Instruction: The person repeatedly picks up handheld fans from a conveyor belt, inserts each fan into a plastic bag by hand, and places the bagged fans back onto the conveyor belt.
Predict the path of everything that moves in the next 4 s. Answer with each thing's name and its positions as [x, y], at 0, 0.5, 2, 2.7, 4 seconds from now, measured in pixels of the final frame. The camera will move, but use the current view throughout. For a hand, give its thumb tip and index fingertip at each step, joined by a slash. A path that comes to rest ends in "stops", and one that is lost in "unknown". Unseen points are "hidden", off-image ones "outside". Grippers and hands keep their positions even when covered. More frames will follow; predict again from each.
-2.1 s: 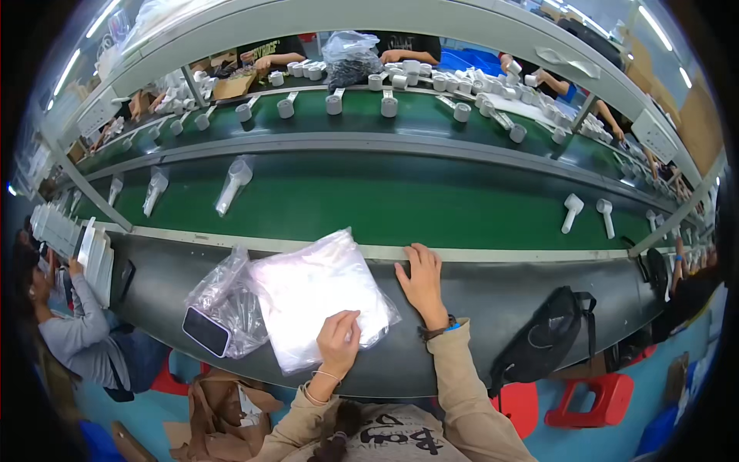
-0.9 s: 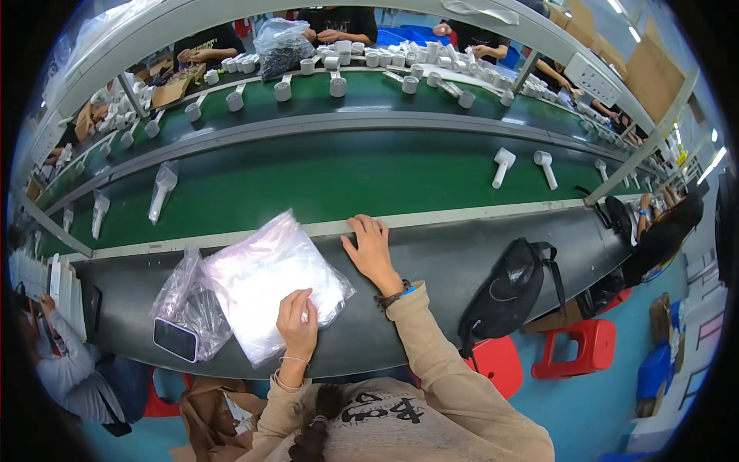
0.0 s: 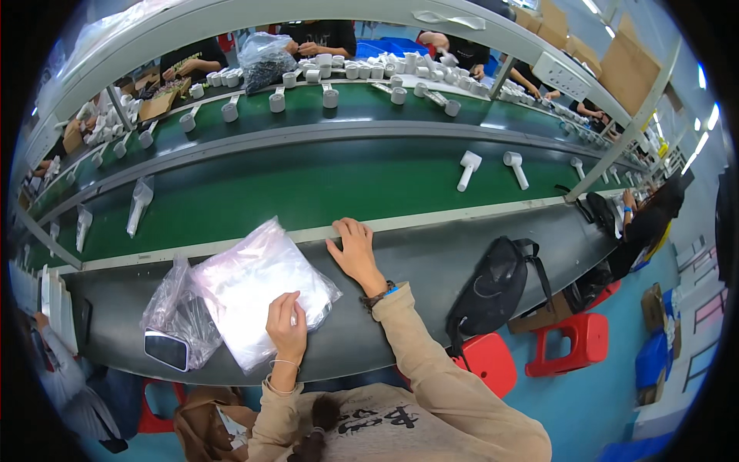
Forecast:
white handheld fan: [468, 170] [468, 170] [468, 170] [393, 171] [249, 276]
clear plastic bag: hidden hidden hidden [289, 300] [270, 289]
left hand: [295, 305]/[296, 294] [297, 299]/[299, 288] [283, 300]/[285, 294] [283, 299]/[284, 284] [265, 271]/[270, 252]
right hand: [329, 242]/[336, 224] [330, 238]/[338, 219] [401, 159]/[408, 154] [419, 157]/[424, 157] [288, 289]/[278, 252]

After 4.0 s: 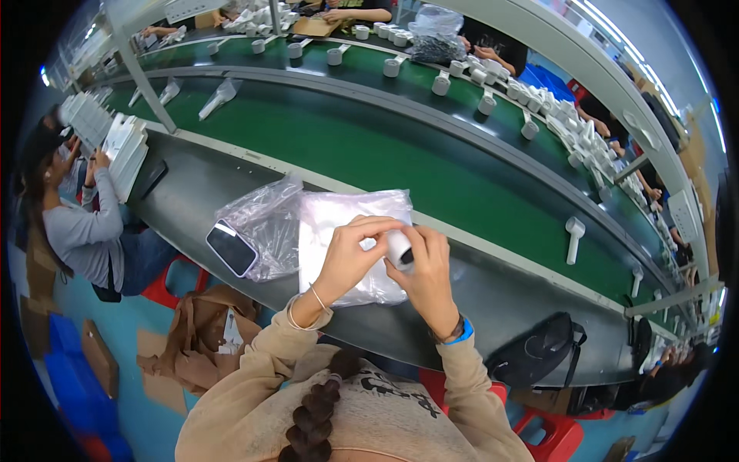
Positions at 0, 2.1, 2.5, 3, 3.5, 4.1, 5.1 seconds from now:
white handheld fan: [397, 246] [388, 145] stops
white handheld fan: [574, 238] [574, 238] [554, 224] [486, 241] [468, 280] [449, 283] [412, 255]
clear plastic bag: [379, 254] [389, 151] stops
left hand: [384, 237]/[398, 223] [388, 286]/[389, 275] [383, 272]/[380, 269] [395, 265]/[397, 252] [393, 264]/[397, 254] [394, 271]/[393, 260] [386, 218]/[383, 216]
right hand: [392, 262]/[407, 228] [512, 179]/[527, 170] [541, 207]/[554, 201] [492, 238]/[506, 222] [466, 292]/[497, 283] [434, 296]/[475, 287] [418, 261]/[420, 253]

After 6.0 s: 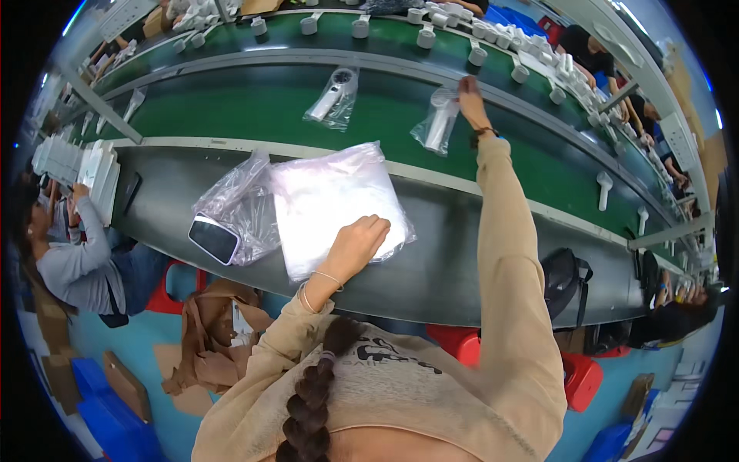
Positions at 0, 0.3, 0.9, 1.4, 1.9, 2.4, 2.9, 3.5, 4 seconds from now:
white handheld fan: [440, 119] [382, 101] stops
clear plastic bag: [436, 124] [382, 102] stops
left hand: [386, 231]/[387, 226] [379, 233]/[379, 229] [384, 241]/[383, 233] [374, 233]/[379, 220] [374, 224]/[376, 211] [376, 232]/[381, 222] [369, 225]/[371, 220] [353, 221]/[363, 215] [359, 224]/[361, 212]
right hand: [462, 79]/[462, 80] [462, 90]/[466, 82] [445, 174]/[451, 164] [442, 174]/[444, 166] [441, 175]/[441, 169] [441, 175]/[439, 171] [440, 175]/[438, 171] [434, 175]/[433, 173] [433, 177]/[433, 174]

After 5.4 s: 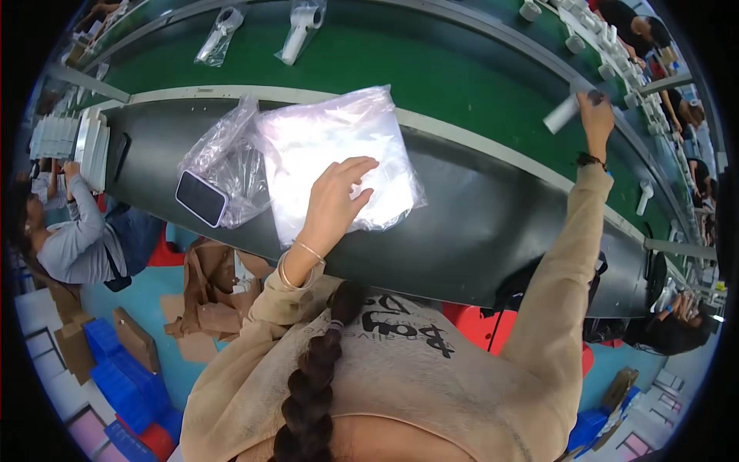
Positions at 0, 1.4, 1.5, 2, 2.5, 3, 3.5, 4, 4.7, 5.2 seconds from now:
white handheld fan: [572, 109] [348, 285] [342, 296] [390, 256] [469, 74] [364, 39] stops
clear plastic bag: [379, 194] [346, 256] [349, 258] [396, 231] [462, 81] [359, 40] stops
stack of clear plastic bags: [337, 164] [337, 164] [337, 164] [337, 164] [337, 164] [342, 160] [335, 162] [322, 153] stops
left hand: [369, 192]/[377, 164] [369, 191]/[395, 141] [365, 178]/[397, 134] [371, 155]/[399, 130] [388, 198]/[400, 175] [353, 214]/[340, 165] [358, 225]/[366, 189] [345, 214]/[351, 180] [378, 201]/[380, 185] [375, 192]/[372, 184]
right hand: [578, 93]/[597, 95] [390, 207]/[402, 169] [389, 196]/[391, 153] [424, 134]/[424, 134] [499, 29]/[502, 35] [451, 101]/[450, 97] [397, 155]/[404, 136] [376, 137]/[381, 122] [425, 134]/[419, 131] [422, 135]/[417, 133]

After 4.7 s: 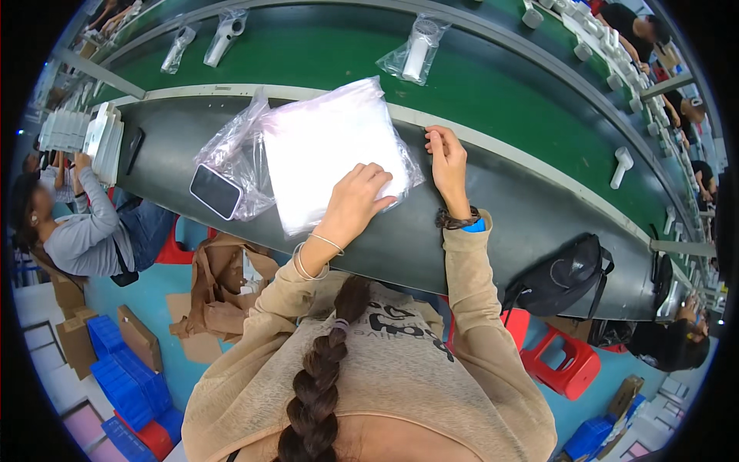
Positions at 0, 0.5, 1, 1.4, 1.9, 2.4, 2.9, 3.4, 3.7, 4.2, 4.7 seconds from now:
white handheld fan: [621, 166] [621, 166] [621, 166] [621, 166] [621, 166] [621, 166] [621, 166] [621, 166] [587, 135] [429, 135] [398, 172]
left hand: [388, 194]/[390, 179] [385, 186]/[382, 179] [378, 181]/[377, 176] [380, 178]/[376, 174] [370, 173]/[370, 166] [377, 170]/[372, 161] [367, 169]/[360, 155] [367, 170]/[368, 161] [376, 178]/[375, 158] [376, 186]/[377, 151] [371, 164]/[384, 140]
right hand: [433, 132]/[427, 130] [430, 133]/[425, 132] [428, 134]/[424, 132] [427, 134]/[423, 133] [425, 135]/[422, 134] [425, 136]/[422, 135] [419, 137]/[417, 136] [558, 96]/[569, 94] [585, 122]/[595, 119] [450, 146]/[486, 110] [395, 193]/[426, 175]

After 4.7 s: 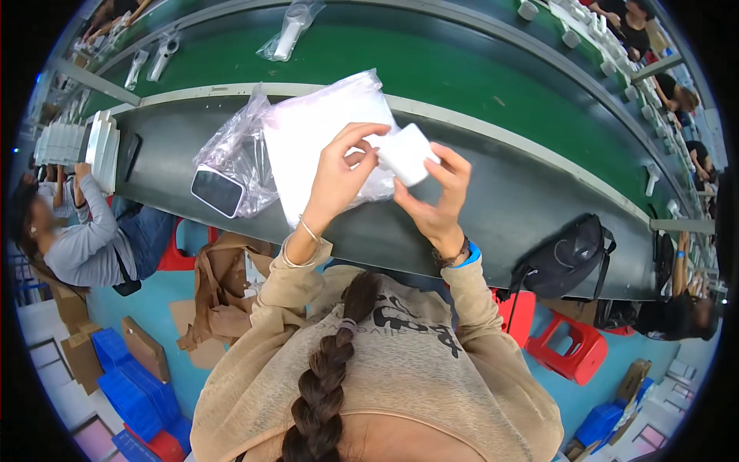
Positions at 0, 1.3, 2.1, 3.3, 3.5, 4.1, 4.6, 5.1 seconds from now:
white handheld fan: [404, 156] [449, 49] [384, 43] stops
clear plastic bag: [379, 171] [446, 56] [399, 47] stops
left hand: [374, 154]/[386, 129] [381, 162]/[387, 157] [384, 175]/[384, 165] [383, 177]/[381, 170] [380, 175]/[378, 171] [375, 159]/[372, 151] [374, 164]/[372, 154] [372, 158]/[371, 147]
right hand: [399, 181]/[429, 160] [461, 15]/[465, 16] [461, 136]/[468, 124] unknown

